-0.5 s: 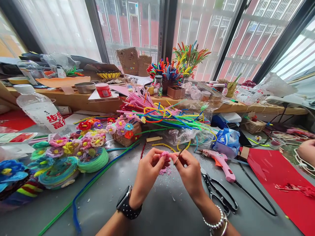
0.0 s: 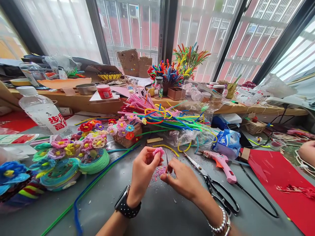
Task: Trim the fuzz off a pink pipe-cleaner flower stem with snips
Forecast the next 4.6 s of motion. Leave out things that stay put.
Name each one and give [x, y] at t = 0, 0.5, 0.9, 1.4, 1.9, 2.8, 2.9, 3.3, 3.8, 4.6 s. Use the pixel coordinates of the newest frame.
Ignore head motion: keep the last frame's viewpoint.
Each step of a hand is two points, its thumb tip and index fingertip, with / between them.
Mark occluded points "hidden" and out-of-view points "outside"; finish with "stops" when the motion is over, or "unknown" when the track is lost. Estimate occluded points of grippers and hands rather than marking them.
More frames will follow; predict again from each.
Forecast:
right hand: [159, 175]/[167, 175] [158, 174]/[169, 178] [162, 168]/[171, 177] [160, 172]/[171, 173] [164, 166]/[173, 175] [161, 173]/[174, 171] [161, 172]/[173, 172] [163, 168]/[172, 175] [162, 172]/[173, 170] [162, 173]/[174, 171]

